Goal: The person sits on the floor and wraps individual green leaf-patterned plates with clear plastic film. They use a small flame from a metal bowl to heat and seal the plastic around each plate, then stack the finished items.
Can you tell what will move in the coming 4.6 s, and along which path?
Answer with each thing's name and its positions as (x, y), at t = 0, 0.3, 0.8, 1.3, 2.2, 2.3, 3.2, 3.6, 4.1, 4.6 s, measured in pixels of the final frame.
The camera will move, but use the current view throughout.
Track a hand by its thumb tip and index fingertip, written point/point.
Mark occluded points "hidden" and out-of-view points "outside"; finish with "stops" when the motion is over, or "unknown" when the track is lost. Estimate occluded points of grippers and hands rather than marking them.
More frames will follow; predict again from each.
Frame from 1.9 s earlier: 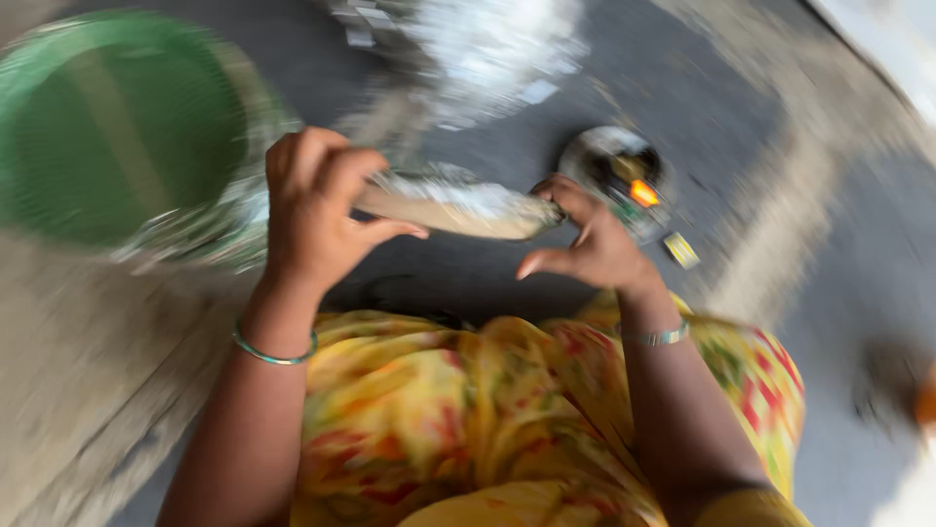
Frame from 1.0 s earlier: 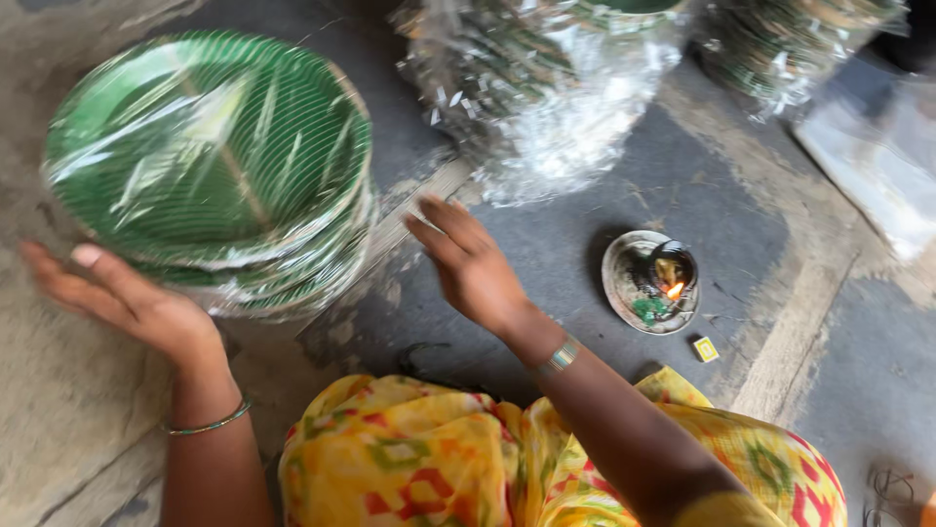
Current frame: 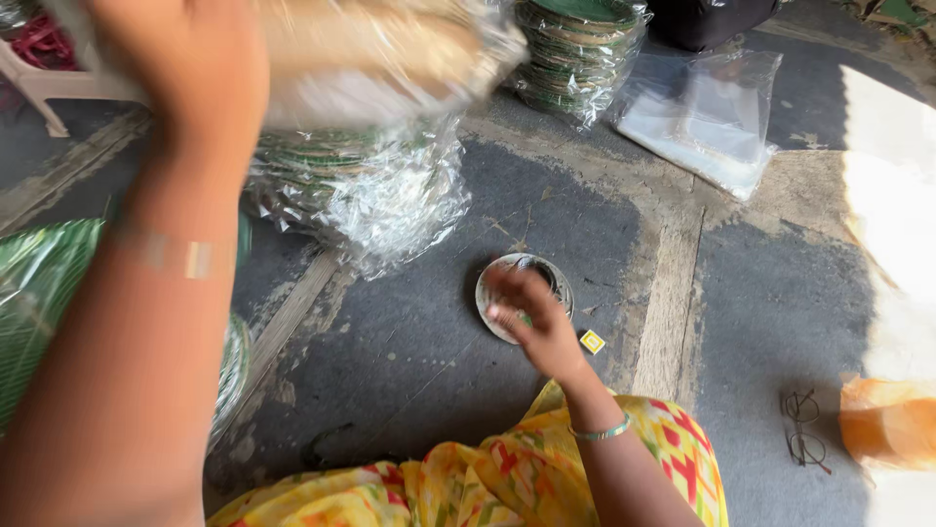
plastic-wrapped pack of green leaf-patterned plates: (317, 228) (355, 368) (360, 320) (383, 351) (454, 452) (438, 277) (452, 361) (452, 358) (429, 396) (442, 379)
right hand: (494, 313)/(496, 283) (504, 301)/(488, 295) (478, 366)/(484, 358) (442, 402)/(473, 378) (511, 306)/(491, 306) (470, 294)/(458, 304) (528, 309)/(537, 308) (520, 307)/(533, 305) (408, 346)/(423, 332) (471, 309)/(470, 305)

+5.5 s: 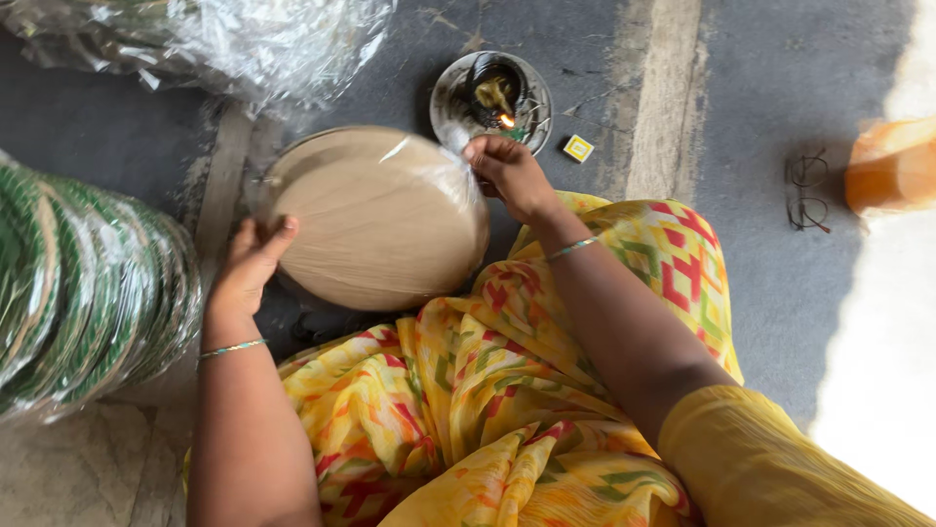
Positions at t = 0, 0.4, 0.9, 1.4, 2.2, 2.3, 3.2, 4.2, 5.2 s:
plastic-wrapped pack of green leaf-patterned plates: (377, 218) (342, 224) (337, 184) (306, 285) (387, 227) (401, 212) (389, 229) (386, 188) outside
left hand: (301, 223)/(284, 211) (306, 249)/(247, 216) (305, 281)/(265, 243) (190, 314)/(188, 303) (276, 173)/(273, 175) (299, 164)/(296, 166) (330, 151)/(331, 146) (330, 185)/(298, 149) (182, 2)/outside
right hand: (476, 157)/(474, 160) (448, 180)/(449, 182) (452, 208)/(460, 212) (511, 211)/(501, 208) (465, 143)/(464, 143) (484, 142)/(482, 138) (445, 175)/(432, 155) (506, 149)/(510, 142) (445, 189)/(444, 184)

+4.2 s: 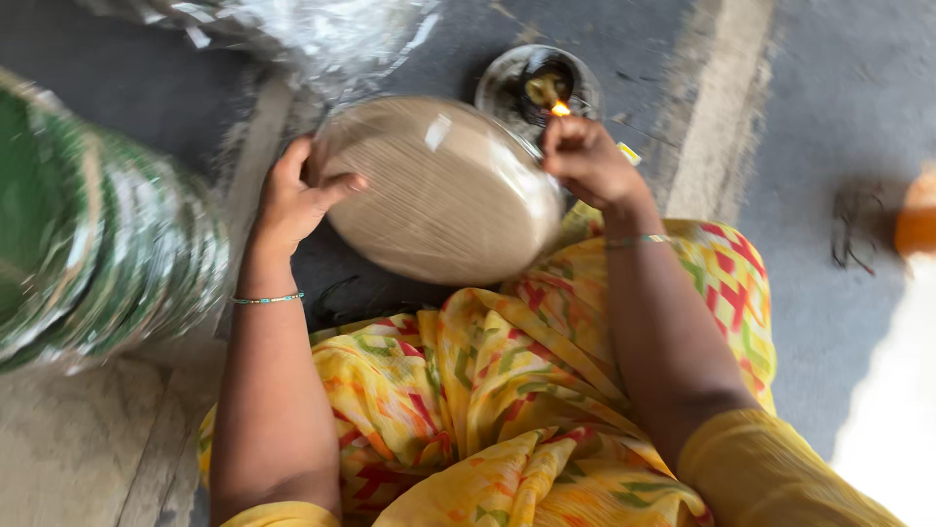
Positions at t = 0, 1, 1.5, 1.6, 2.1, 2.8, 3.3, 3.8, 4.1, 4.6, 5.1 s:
plastic-wrapped pack of green leaf-patterned plates: (436, 190) (7, 279) stops
plastic-wrapped pack of green leaf-patterned plates: hidden hidden hidden hidden (315, 167) (283, 238) (349, 201) (376, 164) (375, 168) (382, 191) (397, 204)
left hand: (369, 177)/(340, 137) outside unknown
right hand: (545, 159)/(550, 152) (479, 192)/(479, 187) (481, 194)/(478, 187) (473, 192)/(466, 182) (501, 128)/(494, 108) (452, 219)/(448, 215) (493, 129)/(493, 118) (510, 216)/(510, 216) (490, 237)/(479, 200) (510, 248)/(500, 207) (469, 257)/(492, 255)

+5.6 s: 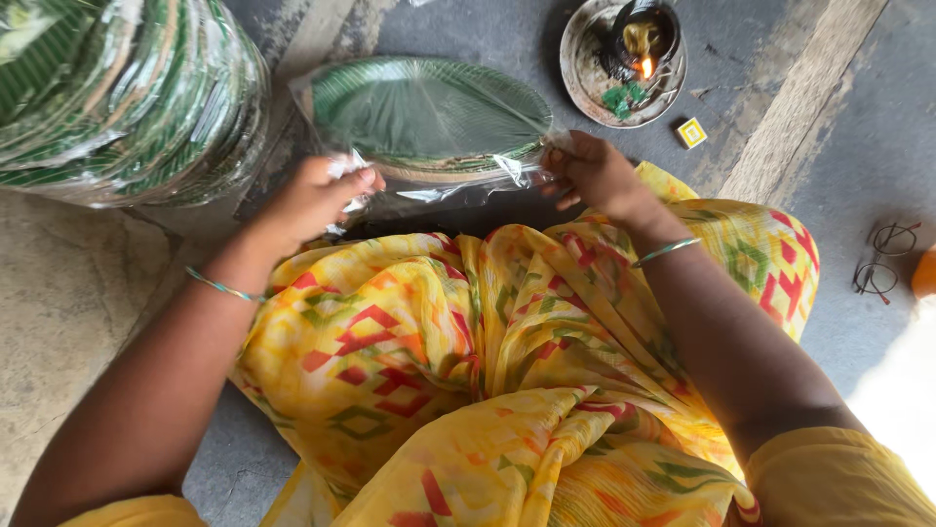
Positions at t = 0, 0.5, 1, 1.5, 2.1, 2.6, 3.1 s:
plastic-wrapped pack of green leaf-patterned plates: (429, 120) (578, 224) (452, 134) (515, 135) (500, 141) (517, 176) (521, 146)
left hand: (369, 174)/(377, 187) outside (349, 5)/outside (488, 13)/(479, 8) (415, 22)/(419, 17) (395, 49)/(398, 58) (395, 65)/(404, 106)
right hand: (549, 154)/(542, 160) (671, 13)/outside (567, 76)/(577, 78) (616, 90)/(626, 91) (563, 133)/(569, 106) (424, 76)/(426, 46) (615, 71)/(611, 69)

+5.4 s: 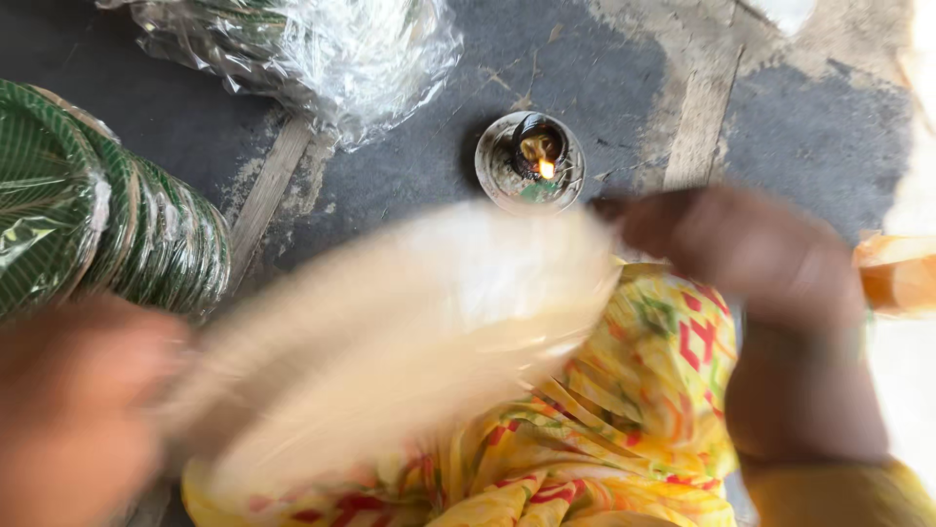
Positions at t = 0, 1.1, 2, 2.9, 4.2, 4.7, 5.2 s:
plastic-wrapped pack of green leaf-patterned plates: (402, 344) (478, 231) (447, 264) (442, 204) (32, 245) stops
left hand: (212, 315)/(216, 295) (395, 188)/(385, 193) (453, 169)/(446, 172) (374, 179)/(348, 156) unknown
right hand: (627, 241)/(593, 231) (556, 170)/(572, 169) (467, 190)/(466, 185) (540, 178)/(542, 173) (471, 228)/(466, 221) (481, 186)/(485, 149) (540, 129)/(525, 145)

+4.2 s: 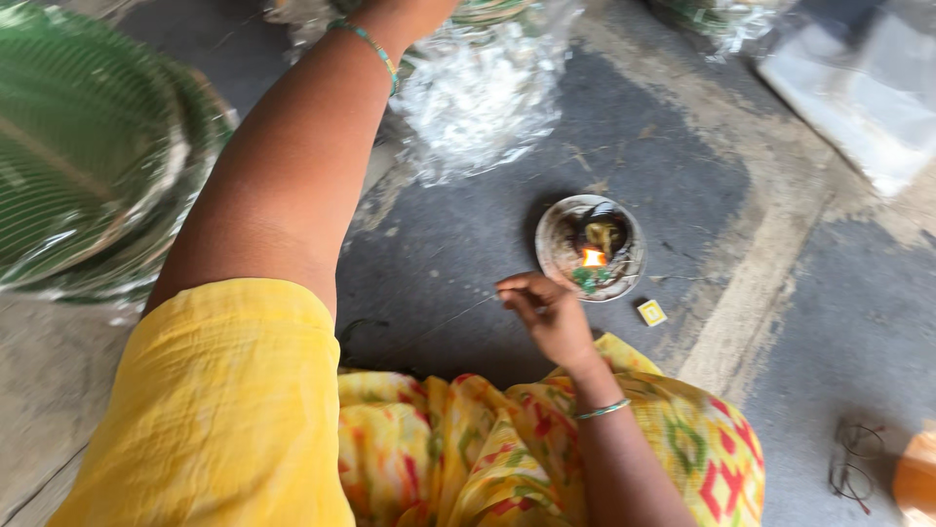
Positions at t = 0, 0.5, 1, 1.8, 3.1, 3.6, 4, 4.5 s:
plastic-wrapped pack of green leaf-patterned plates: hidden hidden (431, 312) (442, 239) (431, 330) (472, 291) (489, 297) (473, 327)
right hand: (504, 297)/(501, 288) (529, 272)/(543, 238) (601, 234)/(582, 243) (481, 319)/(500, 308) (535, 286)/(543, 285) (567, 260)/(571, 260) (586, 257)/(599, 263) (497, 269)/(496, 274)

